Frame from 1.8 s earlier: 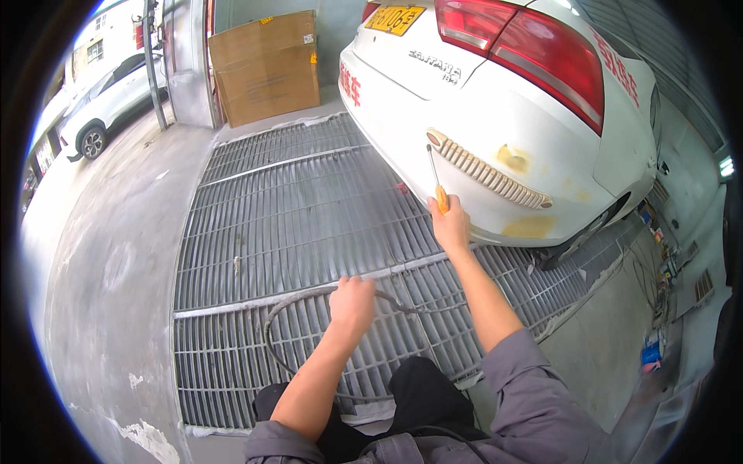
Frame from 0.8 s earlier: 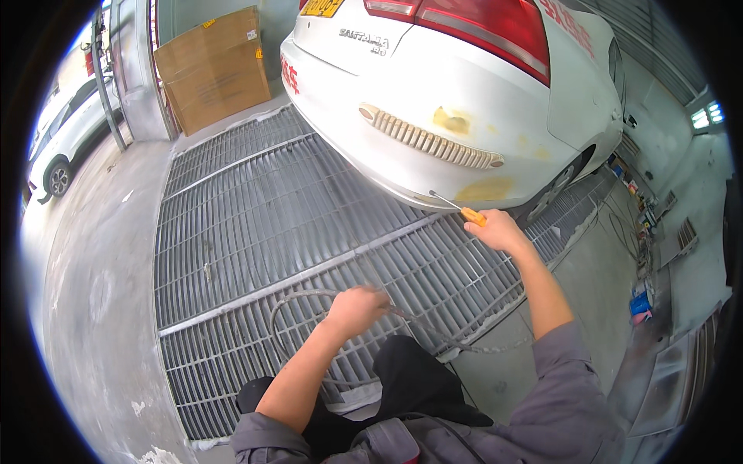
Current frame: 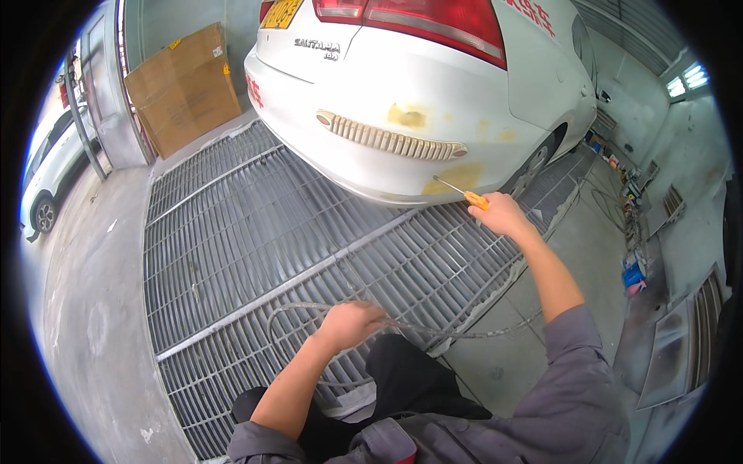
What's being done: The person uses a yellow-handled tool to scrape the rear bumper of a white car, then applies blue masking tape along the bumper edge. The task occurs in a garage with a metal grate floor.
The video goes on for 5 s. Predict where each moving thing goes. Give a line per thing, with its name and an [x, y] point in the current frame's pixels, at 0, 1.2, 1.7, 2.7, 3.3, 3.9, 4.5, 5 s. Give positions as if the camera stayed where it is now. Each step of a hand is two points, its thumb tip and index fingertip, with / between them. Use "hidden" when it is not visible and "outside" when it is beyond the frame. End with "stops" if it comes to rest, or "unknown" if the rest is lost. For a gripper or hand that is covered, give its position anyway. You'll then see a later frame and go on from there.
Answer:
yellow-handled air blow gun: [476, 201] [446, 212] [383, 194] [407, 210] [463, 210] [510, 176] [483, 137] [446, 120]
gray air hose: [389, 324] [360, 311] [340, 305] [343, 302] [359, 306] [389, 317] [401, 317] [394, 314]
left hand: [382, 326]/[382, 315] [352, 318]/[348, 312] [333, 315]/[326, 310] [332, 309]/[326, 307] [349, 312]/[347, 304] [380, 323]/[383, 311] [394, 324]/[397, 309] [386, 321]/[389, 306]
right hand: [471, 210]/[482, 209] [439, 213]/[447, 213] [376, 194]/[389, 197] [396, 207]/[404, 208] [453, 208]/[459, 213] [500, 183]/[507, 192] [482, 156]/[501, 157] [451, 140]/[475, 138]

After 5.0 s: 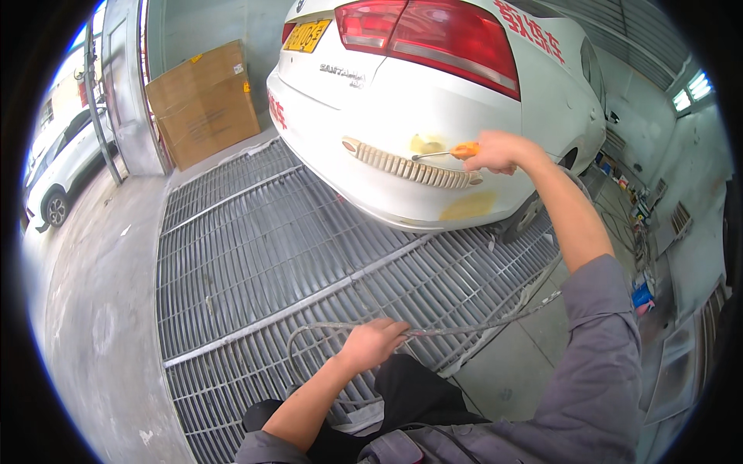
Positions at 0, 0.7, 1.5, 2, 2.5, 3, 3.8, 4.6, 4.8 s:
yellow-handled air blow gun: [464, 151] [385, 136] [526, 185] [535, 200] [550, 176] [549, 203] [492, 241] [427, 235] [403, 229]
gray air hose: [411, 333] [399, 321] [409, 333] [402, 332] [405, 332] [410, 334] [403, 328] [382, 368] [381, 363]
left hand: [403, 339]/[407, 326] [391, 330]/[391, 316] [400, 338]/[403, 326] [392, 336]/[394, 325] [395, 337]/[398, 325] [402, 338]/[405, 326] [393, 333]/[394, 323] [376, 370]/[377, 364] [376, 367]/[377, 362]
right hand: [469, 170]/[491, 168] [395, 152]/[410, 147] [525, 199]/[542, 206] [529, 209]/[540, 219] [543, 186]/[554, 196] [546, 216]/[559, 225] [491, 248]/[497, 245] [425, 245]/[438, 242] [404, 240]/[417, 239]

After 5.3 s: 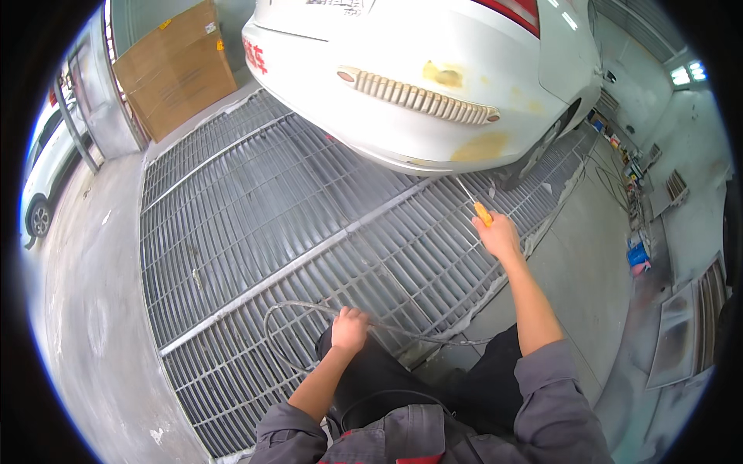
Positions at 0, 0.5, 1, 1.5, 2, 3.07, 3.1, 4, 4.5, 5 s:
yellow-handled air blow gun: [482, 213] [454, 213] [391, 200] [444, 221] [411, 213] [384, 142] [385, 150] [518, 212] [536, 210] [547, 181]
gray air hose: [374, 324] [373, 325] [367, 324] [367, 327] [364, 327] [365, 324] [368, 324] [376, 319] [496, 274] [552, 288]
left hand: [365, 325]/[367, 319] [362, 325]/[364, 318] [356, 325]/[357, 320] [355, 325]/[357, 321] [353, 326]/[355, 321] [363, 324]/[362, 320] [364, 324]/[364, 320] [350, 319]/[350, 315] [338, 338]/[331, 308] [532, 280]/[520, 282]
right hand: [475, 218]/[483, 220] [448, 219]/[457, 222] [389, 206]/[401, 208] [434, 224]/[442, 229] [401, 217]/[412, 220] [382, 159]/[397, 158] [381, 161]/[397, 159] [510, 207]/[505, 212] [536, 198]/[523, 205] [550, 180]/[535, 184]

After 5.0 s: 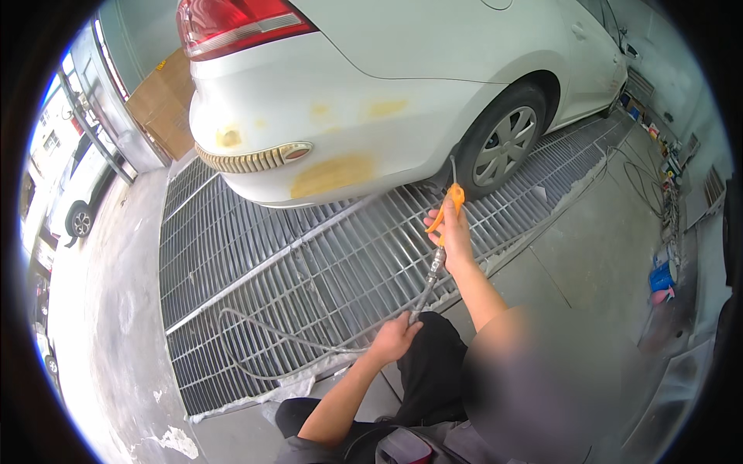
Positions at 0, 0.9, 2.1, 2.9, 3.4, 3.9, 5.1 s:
yellow-handled air blow gun: [454, 200] [463, 189] [451, 180] [452, 177] [454, 178] [445, 197] [443, 204]
gray air hose: [366, 349] [334, 317] stops
left hand: [420, 324]/[410, 322] [336, 367]/[339, 369] [322, 369]/[326, 372] [317, 375]/[322, 377] stops
right hand: [450, 199]/[441, 203] [457, 193]/[467, 181] [444, 185]/[459, 174] [444, 180]/[459, 172] [446, 182]/[458, 172] [437, 200]/[447, 190] [437, 208]/[447, 199]

